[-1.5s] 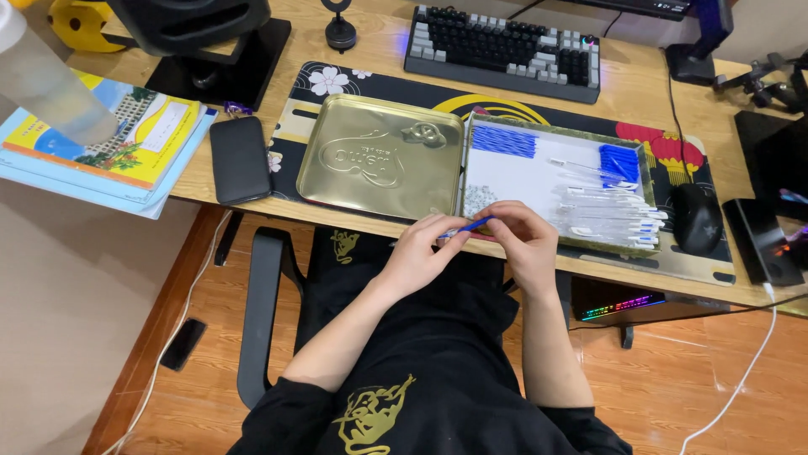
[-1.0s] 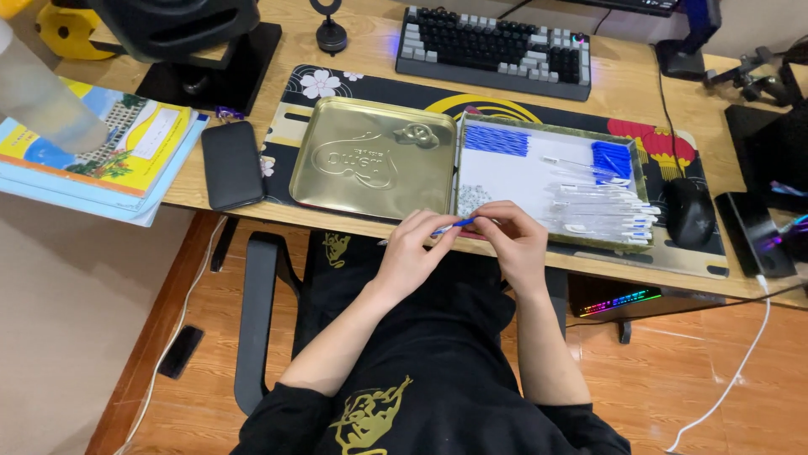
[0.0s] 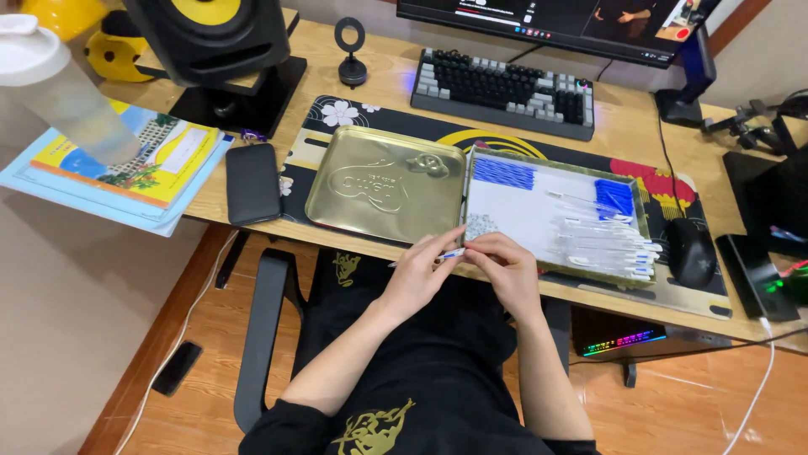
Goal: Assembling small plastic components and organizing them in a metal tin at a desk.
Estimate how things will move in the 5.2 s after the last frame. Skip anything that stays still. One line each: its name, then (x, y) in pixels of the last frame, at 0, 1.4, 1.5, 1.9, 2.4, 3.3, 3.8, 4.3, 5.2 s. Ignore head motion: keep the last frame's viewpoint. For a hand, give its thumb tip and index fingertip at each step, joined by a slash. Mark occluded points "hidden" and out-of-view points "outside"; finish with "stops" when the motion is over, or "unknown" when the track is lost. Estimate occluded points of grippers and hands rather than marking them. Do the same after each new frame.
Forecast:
clear pen barrel with white and blue clip: (444, 257) (436, 233) (437, 234) (445, 235) (444, 236) (445, 235) (435, 223) (353, 159) (341, 140)
left hand: (460, 257)/(466, 230) (441, 239)/(437, 226) (441, 238)/(435, 224) (441, 241)/(439, 232) (444, 242)/(442, 231) (446, 241)/(441, 231) (440, 229)/(431, 222) (353, 169)/(339, 163) (342, 148)/(321, 141)
right hand: (465, 253)/(465, 244) (470, 247)/(462, 226) (469, 248)/(460, 226) (482, 243)/(472, 222) (481, 245)/(468, 229) (480, 244)/(468, 226) (485, 243)/(473, 221) (548, 236)/(537, 214) (600, 198)/(597, 194)

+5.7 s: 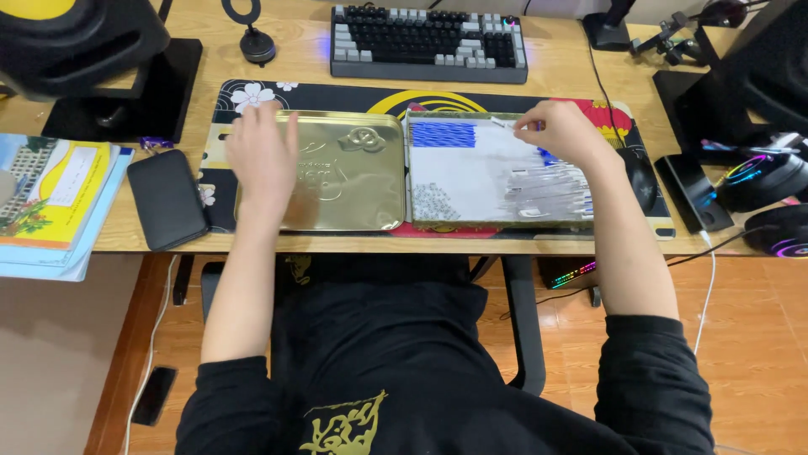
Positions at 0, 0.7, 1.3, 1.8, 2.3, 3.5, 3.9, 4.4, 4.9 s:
clear pen barrel with white and blue clip: (510, 125) (409, 203) (387, 187) (405, 206) (402, 204) (407, 224) (406, 223) (401, 218) (399, 208)
left hand: (295, 115)/(281, 110) (400, 224)/(404, 206) (391, 222)/(372, 188) (401, 225)/(399, 210) (399, 223)/(399, 206) (405, 235)/(407, 221) (403, 233)/(406, 221) (401, 229)/(400, 215) (394, 222)/(395, 209)
right hand: (520, 141)/(515, 131) (444, 191)/(445, 185) (451, 194)/(442, 181) (449, 188)/(441, 182) (465, 174)/(457, 163) (449, 206)/(445, 196) (448, 210)/(445, 204) (439, 176)/(429, 156) (449, 132)/(447, 130)

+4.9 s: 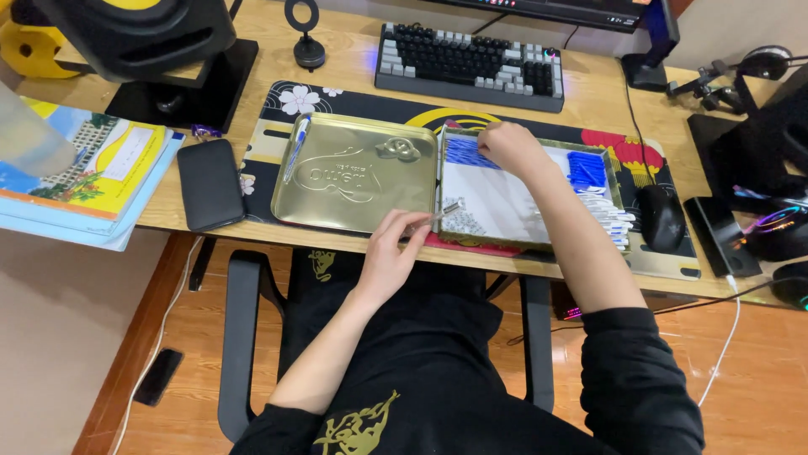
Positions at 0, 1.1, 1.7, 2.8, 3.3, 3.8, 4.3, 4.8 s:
clear pen barrel with white and blue clip: (434, 216) (428, 220) (438, 223) (435, 227) (434, 229) (436, 229) (429, 224) (440, 237)
thin blue ink refill: hidden (499, 179) (512, 197) (471, 216) hidden hidden hidden hidden
blue plastic pen plunger: hidden hidden hidden hidden hidden hidden (566, 152) (482, 226)
left hand: (428, 230)/(430, 217) (429, 231)/(425, 220) (434, 237)/(432, 225) (434, 237)/(433, 227) (435, 239)/(435, 228) (437, 238)/(436, 227) (434, 235)/(430, 223) (443, 245)/(449, 233)
right hand: (483, 152)/(481, 150) (500, 182)/(496, 170) (508, 197)/(504, 193) (476, 222)/(473, 202) (594, 175)/(593, 172) (595, 180)/(594, 178) (565, 169)/(568, 147) (468, 231)/(479, 220)

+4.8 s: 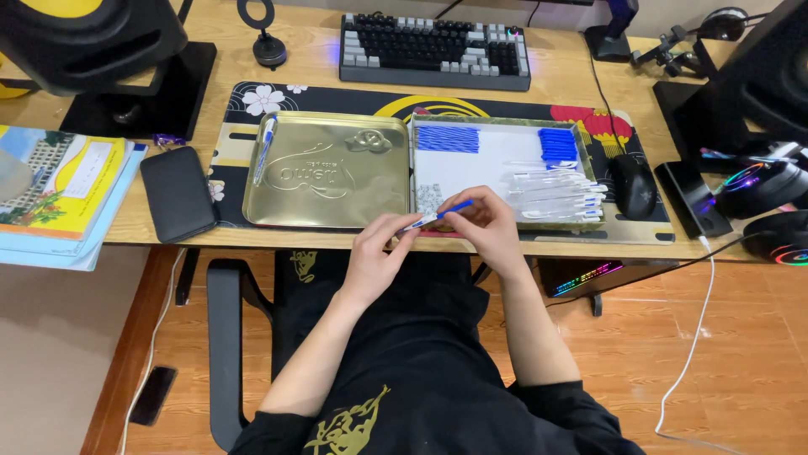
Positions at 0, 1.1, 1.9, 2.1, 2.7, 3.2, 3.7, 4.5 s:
clear pen barrel with white and blue clip: (415, 224) (421, 222) (424, 221) (423, 222) (421, 213) (417, 211) (417, 210) (281, 128)
blue plastic pen plunger: (456, 209) (452, 210) (441, 214) (436, 216) hidden hidden hidden hidden
left hand: (419, 231)/(423, 218) (418, 229)/(424, 217) (414, 229)/(421, 217) (414, 228)/(421, 216) (412, 225)/(417, 208) (404, 219)/(412, 203) (403, 219)/(409, 205) (279, 141)/(276, 138)
right hand: (442, 215)/(452, 202) (437, 216)/(438, 210) (451, 210)/(445, 204) (444, 214)/(439, 209) (435, 223)/(429, 197) (437, 223)/(425, 199) (441, 221)/(428, 198) (498, 197)/(483, 182)

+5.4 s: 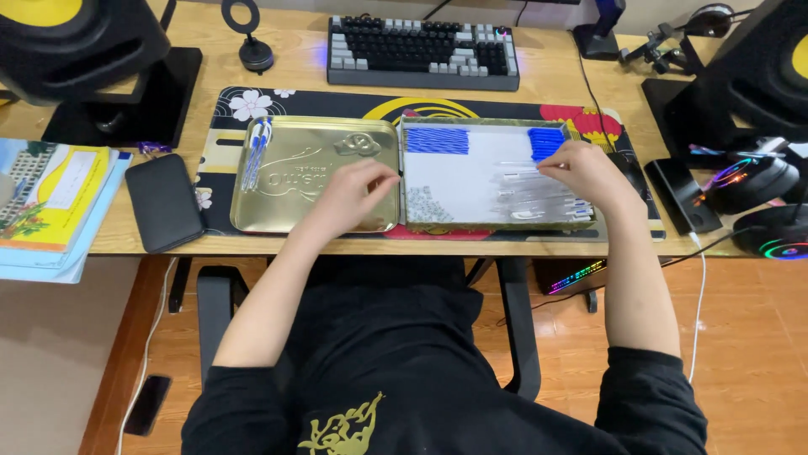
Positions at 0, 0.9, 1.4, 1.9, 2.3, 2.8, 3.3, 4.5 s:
clear pen barrel with white and blue clip: (525, 164) (433, 167) (370, 183) (374, 187) (348, 207) (397, 222) (402, 221) (385, 214)
left hand: (390, 180)/(396, 178) (426, 182)/(429, 157) (363, 202)/(363, 186) (369, 203)/(367, 188) (348, 200)/(348, 192) (407, 227)/(410, 213) (406, 228)/(410, 214) (392, 222)/(392, 208)
right hand: (543, 171)/(541, 166) (457, 162)/(451, 147) (430, 199)/(425, 183) (433, 197)/(431, 188) (452, 183)/(447, 174) (432, 211)/(428, 203) (425, 219)/(418, 199) (445, 139)/(444, 136)

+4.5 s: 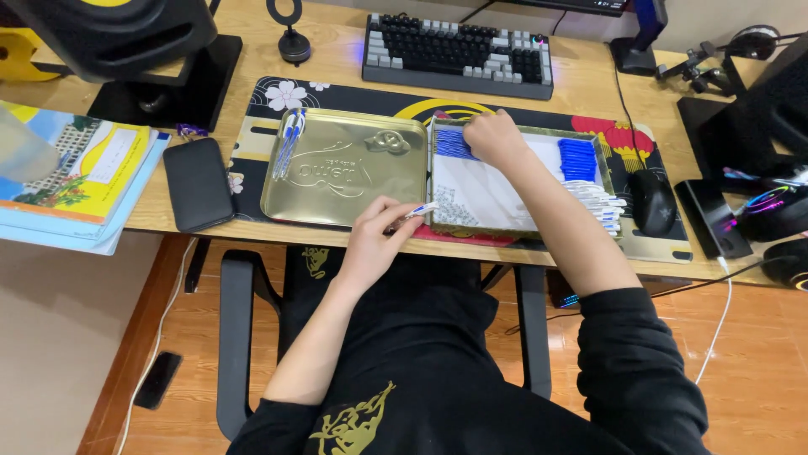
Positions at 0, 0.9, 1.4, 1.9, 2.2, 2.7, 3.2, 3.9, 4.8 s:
clear pen barrel with white and blue clip: (417, 212) (416, 213) (417, 212) (422, 211) (418, 213) (419, 218) (418, 219) (437, 213) (440, 210)
thin blue ink refill: hidden (481, 162) (493, 153) (468, 178) hidden hidden hidden hidden hidden
blue plastic pen plunger: hidden hidden hidden hidden hidden hidden (580, 140) (488, 186) (464, 198)
left hand: (421, 221)/(423, 207) (422, 222)/(422, 209) (421, 222)/(423, 209) (427, 221)/(429, 209) (423, 221)/(424, 211) (428, 222)/(429, 213) (429, 223)/(431, 211) (448, 216)/(449, 202) (440, 215)/(446, 203)
right hand: (475, 143)/(473, 140) (473, 167)/(462, 159) (495, 152)/(494, 141) (463, 186)/(465, 172) (539, 164)/(534, 159) (562, 173)/(556, 169) (558, 146)/(557, 135) (503, 178)/(502, 171) (465, 204)/(461, 194)

